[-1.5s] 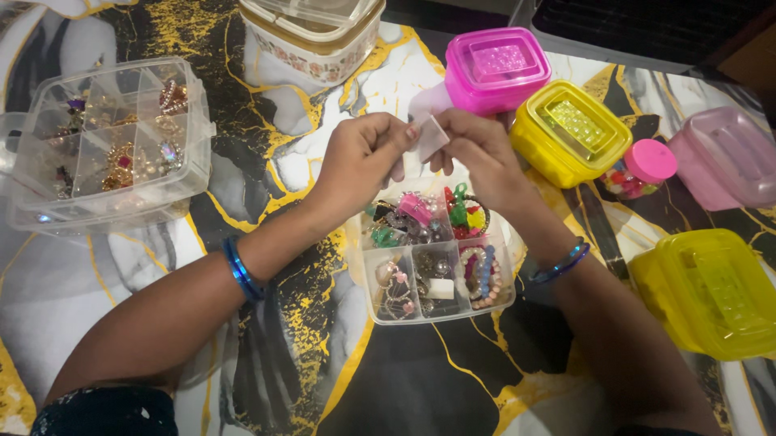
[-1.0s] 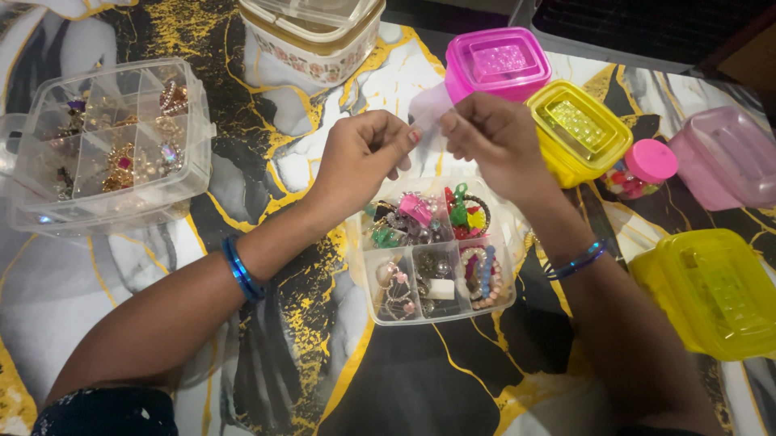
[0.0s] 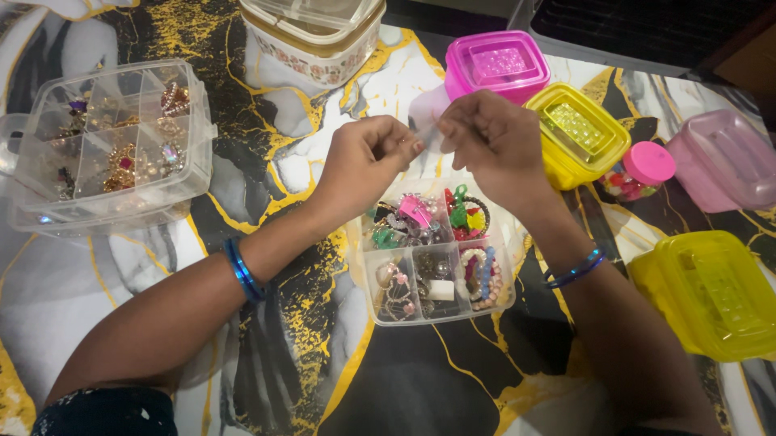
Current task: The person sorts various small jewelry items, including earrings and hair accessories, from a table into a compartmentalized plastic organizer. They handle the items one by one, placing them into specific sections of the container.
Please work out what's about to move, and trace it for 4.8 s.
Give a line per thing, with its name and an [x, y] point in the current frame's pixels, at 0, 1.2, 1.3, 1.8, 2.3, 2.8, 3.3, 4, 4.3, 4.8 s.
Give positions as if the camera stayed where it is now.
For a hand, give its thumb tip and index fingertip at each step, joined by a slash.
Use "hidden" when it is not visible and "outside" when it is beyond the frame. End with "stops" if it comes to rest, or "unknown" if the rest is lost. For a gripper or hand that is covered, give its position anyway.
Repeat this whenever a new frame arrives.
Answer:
small clear plastic divider: [433, 138] [446, 164] [447, 165] [424, 145] [421, 143] [420, 129] [415, 136] [418, 144] [424, 141] [438, 142]
left hand: [420, 147]/[409, 154] [431, 175]/[430, 180] [433, 177]/[430, 180] [415, 156]/[396, 168] [415, 154]/[395, 166] [416, 140]/[404, 156] [402, 115]/[409, 152] [423, 145]/[389, 158] [424, 144]/[387, 159] [423, 145]/[391, 164]
right hand: [445, 125]/[447, 121] [476, 148]/[465, 154] [477, 151]/[466, 155] [435, 152]/[433, 149] [432, 148]/[439, 139] [426, 149]/[425, 105] [433, 157]/[425, 136] [427, 158]/[438, 156] [427, 155]/[426, 148] [431, 156]/[429, 130]

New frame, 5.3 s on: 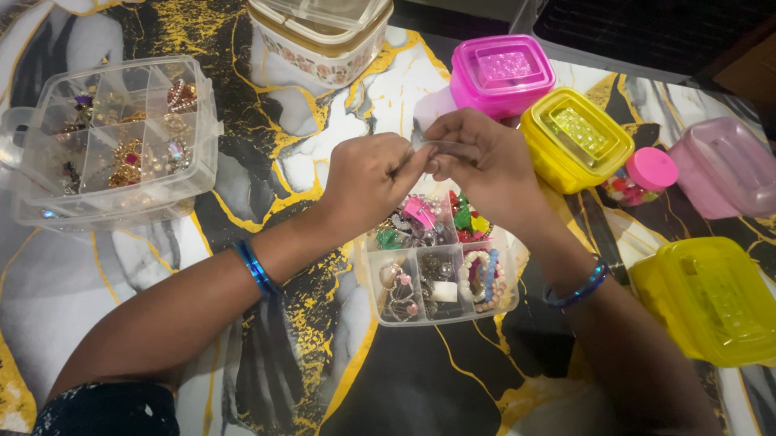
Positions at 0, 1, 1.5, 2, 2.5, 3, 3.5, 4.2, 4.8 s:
small clear plastic divider: [441, 148] [446, 141] [447, 140] [436, 135] [417, 126] [428, 129] [426, 142] [428, 143] [433, 142]
left hand: [431, 154]/[406, 172] [425, 142]/[397, 162] [423, 142]/[390, 168] [422, 134]/[386, 160] [411, 117]/[399, 159] [419, 125]/[410, 132] [426, 147]/[421, 148] [429, 148]/[414, 157] [444, 197]/[418, 147]
right hand: [435, 162]/[432, 134] [434, 155]/[439, 130] [438, 152]/[440, 136] [450, 146]/[435, 125] [431, 154]/[423, 109] [447, 144]/[448, 138] [432, 161]/[438, 142] [437, 159]/[441, 145] [449, 144]/[449, 131]

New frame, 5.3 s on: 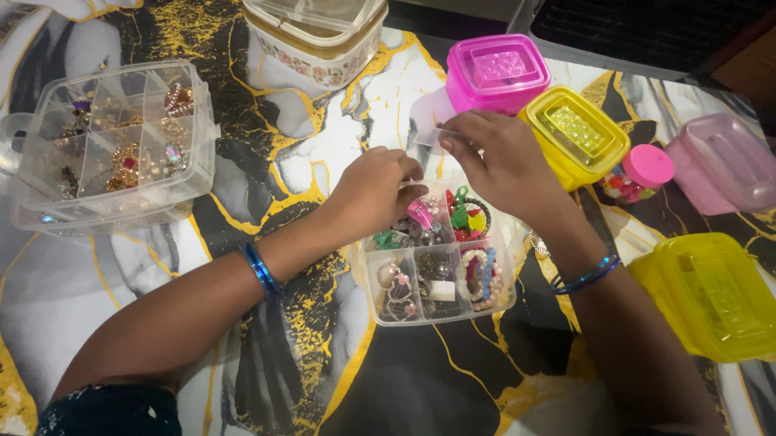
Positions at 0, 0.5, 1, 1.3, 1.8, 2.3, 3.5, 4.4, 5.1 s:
small clear plastic divider: [429, 137] [428, 136] [430, 134] [425, 142] [417, 153] [422, 149] [414, 139] stops
clear organizer tray with bracelets and hair clips: [435, 251] [435, 246] [425, 222] stops
left hand: [420, 193]/[414, 182] [411, 178]/[407, 179] [395, 158]/[393, 159] [409, 158]/[405, 136] [420, 158]/[418, 137] [419, 150]/[416, 144] [417, 143]/[407, 158] [415, 131]/[413, 159] [416, 133]/[407, 166]
right hand: [446, 141]/[445, 131] [444, 141]/[443, 133] [442, 141]/[444, 122] [437, 152]/[435, 128] [433, 161]/[425, 139] [431, 163]/[429, 133] [418, 176]/[418, 133] [419, 174]/[425, 154] [424, 174]/[420, 145]

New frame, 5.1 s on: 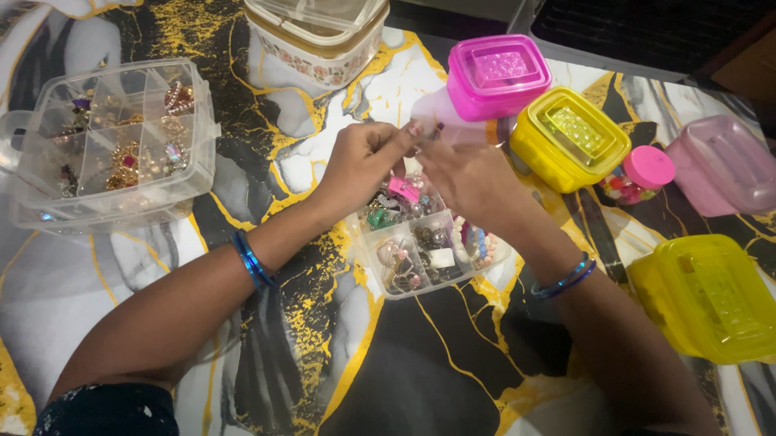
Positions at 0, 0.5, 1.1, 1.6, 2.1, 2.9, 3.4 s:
small clear plastic divider: [415, 143] [424, 141] [419, 146] [404, 166] [430, 142] [416, 153] hidden
left hand: [415, 132]/[407, 165] [418, 147]/[415, 141] [372, 170]/[373, 165] [379, 171]/[379, 166] [377, 163]/[377, 161] stops
right hand: [423, 173]/[420, 145] [435, 150]/[436, 147] [425, 166]/[424, 132] [404, 187]/[402, 154] [436, 163]/[436, 127] [416, 169]/[418, 140] [405, 201]/[388, 180]

